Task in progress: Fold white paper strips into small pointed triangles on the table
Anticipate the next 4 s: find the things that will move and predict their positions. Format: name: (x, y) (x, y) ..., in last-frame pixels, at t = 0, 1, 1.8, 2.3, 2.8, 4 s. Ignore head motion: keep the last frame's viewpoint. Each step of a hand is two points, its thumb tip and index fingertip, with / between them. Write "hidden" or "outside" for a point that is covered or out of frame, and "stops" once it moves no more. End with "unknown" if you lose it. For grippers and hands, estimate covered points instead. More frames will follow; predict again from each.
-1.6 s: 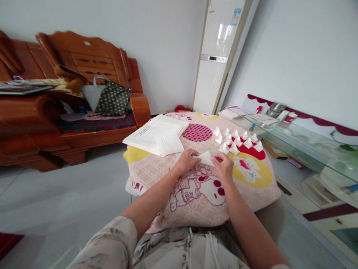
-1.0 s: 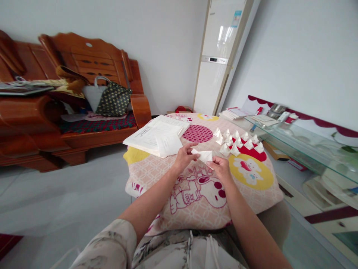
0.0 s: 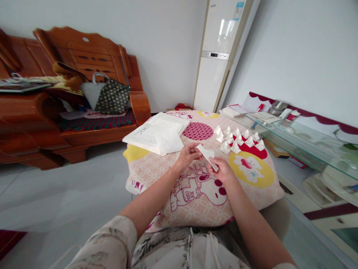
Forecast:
white folded paper piece: (208, 156) (206, 153) (205, 160) (204, 163) (205, 161) (207, 161)
left hand: (204, 155)/(203, 146) (204, 151)/(201, 153) (206, 156)/(203, 159) (206, 159)/(203, 161) (209, 167)/(206, 160) (206, 160)/(204, 160)
right hand: (209, 158)/(211, 165) (205, 157)/(207, 166) (211, 155)/(206, 152) (208, 160)/(208, 161) stops

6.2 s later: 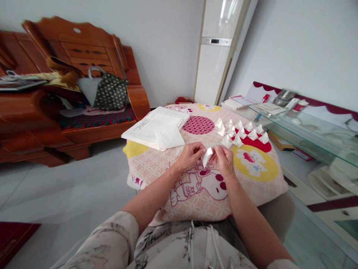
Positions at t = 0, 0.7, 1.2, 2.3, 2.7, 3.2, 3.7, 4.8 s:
white folded paper piece: (208, 156) (211, 156) (204, 149) (206, 154) (206, 156) stops
left hand: (208, 150)/(203, 156) (207, 154)/(203, 156) (196, 144)/(194, 147) (208, 156)/(206, 150) (208, 154)/(204, 150) (207, 154)/(205, 153) stops
right hand: (215, 147)/(213, 157) (219, 147)/(220, 152) (217, 152)/(218, 151) (212, 152)/(211, 150) (208, 151)/(208, 151) (206, 152)/(209, 154) (208, 153)/(210, 156) (213, 149)/(213, 158)

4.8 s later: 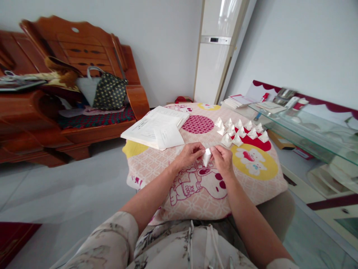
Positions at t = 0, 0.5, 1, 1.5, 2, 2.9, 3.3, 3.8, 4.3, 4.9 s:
white folded paper piece: (206, 157) (206, 158) (205, 157) (203, 158) (201, 160) (202, 164) (202, 164) (204, 152) stops
left hand: (206, 151)/(203, 155) (207, 152)/(204, 156) (204, 154)/(202, 157) (201, 156)/(199, 160) (198, 157)/(197, 158) (200, 161)/(197, 157) (200, 162)/(197, 159) (202, 149)/(199, 148) (203, 150)/(200, 148) (202, 146)/(198, 151)
right hand: (212, 148)/(213, 157) (209, 151)/(210, 154) (209, 152)/(209, 156) (205, 162)/(208, 163) (204, 160)/(205, 159) (204, 160)/(206, 157) (204, 160)/(205, 158) (210, 151)/(210, 152) (211, 151)/(210, 155) (211, 151)/(210, 158)

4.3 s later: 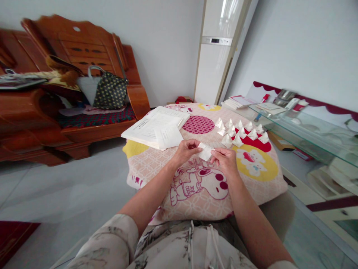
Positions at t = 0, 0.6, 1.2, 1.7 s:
white folded paper piece: (205, 152) (204, 153) (204, 162) (211, 153)
left hand: (204, 150)/(201, 149) (203, 146)/(199, 151) (206, 153)/(200, 157) (208, 155)/(203, 157)
right hand: (211, 151)/(210, 156) (211, 151)/(211, 158) (207, 154)/(207, 158) (217, 149)/(216, 151)

